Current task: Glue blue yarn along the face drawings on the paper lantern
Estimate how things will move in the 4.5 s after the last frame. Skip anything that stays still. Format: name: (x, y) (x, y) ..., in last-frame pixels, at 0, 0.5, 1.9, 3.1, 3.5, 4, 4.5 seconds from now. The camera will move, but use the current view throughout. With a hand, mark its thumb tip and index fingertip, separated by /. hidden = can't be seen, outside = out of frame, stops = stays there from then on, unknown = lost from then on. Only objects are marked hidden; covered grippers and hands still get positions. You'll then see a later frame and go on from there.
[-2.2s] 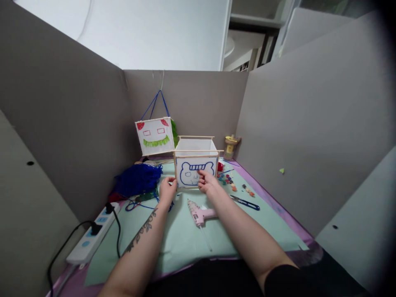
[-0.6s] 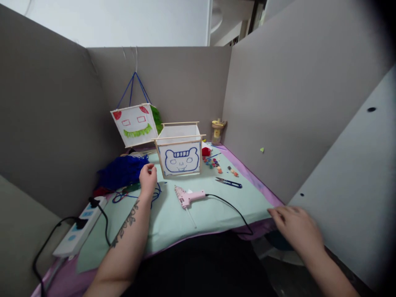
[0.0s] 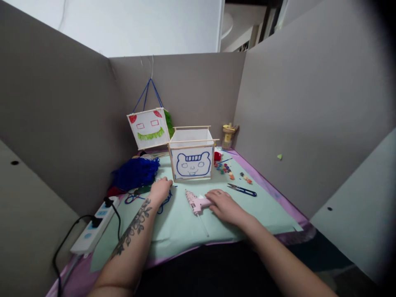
pink hot glue gun: (197, 202) (215, 195) stops
left hand: (166, 187)/(170, 188) (177, 181)/(179, 182) (178, 180)/(179, 180) (184, 182)/(186, 182) (182, 180)/(183, 182) (183, 182)/(184, 185) (182, 184)/(182, 187)
right hand: (212, 206)/(205, 198) (228, 195)/(220, 191) (182, 186)/(182, 188) (187, 179)/(188, 178) (184, 182)/(184, 181) stops

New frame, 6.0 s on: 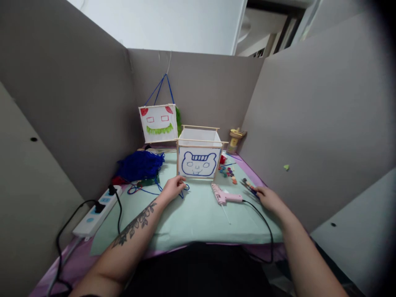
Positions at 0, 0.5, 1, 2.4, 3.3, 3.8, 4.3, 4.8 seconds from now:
paper lantern with blue bear face: (199, 158) (199, 158) (199, 158) (199, 158) (201, 154) (201, 152) (213, 158) (216, 158)
pink hot glue gun: (222, 196) (222, 196) (222, 196) (219, 191) (220, 175) (211, 163) (214, 167) (218, 171)
dark blue thread snips: (251, 189) (235, 186) (196, 192) (201, 213) stops
left hand: (185, 185)/(185, 182) (188, 184)/(184, 182) (189, 193)/(185, 187) (174, 178)/(176, 173) (183, 175)/(179, 168) (179, 176)/(177, 166) (185, 184)/(185, 170) (189, 187)/(187, 172)
right hand: (257, 193)/(253, 192) (233, 187)/(228, 184) (199, 194)/(200, 192) (225, 196)/(220, 185) (210, 183)/(211, 179) (202, 172)/(203, 161) unknown

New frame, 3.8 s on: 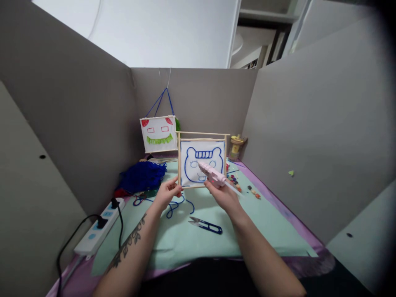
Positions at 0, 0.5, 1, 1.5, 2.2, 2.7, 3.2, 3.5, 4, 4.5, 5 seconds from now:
paper lantern with blue bear face: (203, 162) (216, 167) stops
pink hot glue gun: (213, 174) (218, 178) (221, 182) (218, 182) (219, 185) (222, 186) (225, 186) (226, 184) (226, 180) (219, 181) (221, 186)
left hand: (183, 186)/(180, 176) (189, 195)/(188, 180) (193, 197)/(191, 181) stops

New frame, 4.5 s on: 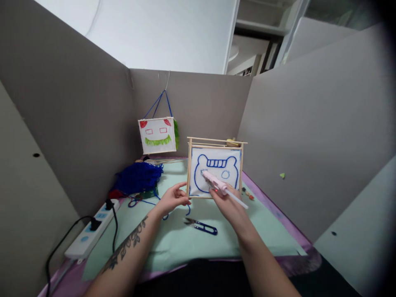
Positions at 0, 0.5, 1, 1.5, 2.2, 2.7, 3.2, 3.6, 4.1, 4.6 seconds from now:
paper lantern with blue bear face: (215, 170) (215, 169) (215, 170) (215, 170) (215, 169) (212, 167) (206, 162) stops
pink hot glue gun: (216, 182) (218, 187) (217, 183) (223, 182) (228, 186) (252, 197) (245, 205) (229, 209) (225, 211) (225, 211)
short blue yarn piece: (189, 210) (189, 210) (189, 210) (189, 210) (189, 210) (189, 210) (189, 210) (189, 210) (185, 202) (200, 170)
left hand: (190, 200)/(188, 183) (190, 200)/(188, 183) (190, 200)/(188, 183) (190, 200)/(188, 183) (189, 198)/(187, 182) (186, 191)/(180, 187) (184, 188)/(178, 184) stops
right hand: (213, 189)/(211, 184) (215, 193)/(213, 191) (213, 188)/(212, 183) (217, 188)/(217, 184) (223, 193)/(222, 186) (237, 196)/(237, 189) (239, 210)/(238, 200) (236, 212)/(225, 200) (187, 204)/(187, 203) (205, 167)/(204, 169)

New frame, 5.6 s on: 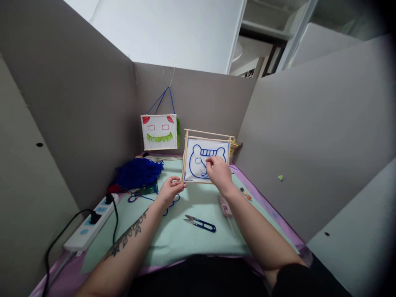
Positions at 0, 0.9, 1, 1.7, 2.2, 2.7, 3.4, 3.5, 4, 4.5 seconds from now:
short blue yarn piece: (205, 167) (199, 170) (198, 167) (197, 169) (197, 169) (198, 167) (197, 166) stops
right hand: (209, 163)/(206, 162) (201, 167)/(199, 169) (199, 165)/(197, 165) (205, 169)/(202, 168) (205, 168)/(202, 168) (204, 170)/(201, 169) (200, 172)/(196, 170) (198, 172)/(194, 170) stops

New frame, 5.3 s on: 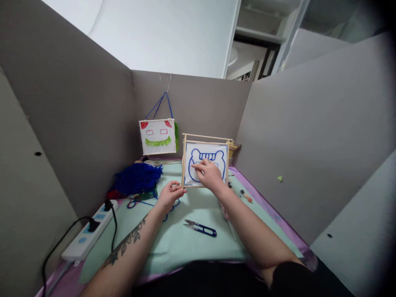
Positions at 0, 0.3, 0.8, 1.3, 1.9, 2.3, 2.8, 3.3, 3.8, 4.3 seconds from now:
right hand: (197, 168)/(192, 166) (202, 162)/(197, 159) (199, 158)/(196, 157) (198, 162)/(198, 163) (204, 162)/(202, 160) (198, 159)/(198, 160) (202, 162)/(201, 164) (203, 163)/(201, 162) (206, 165)/(201, 164) (207, 165)/(202, 164)

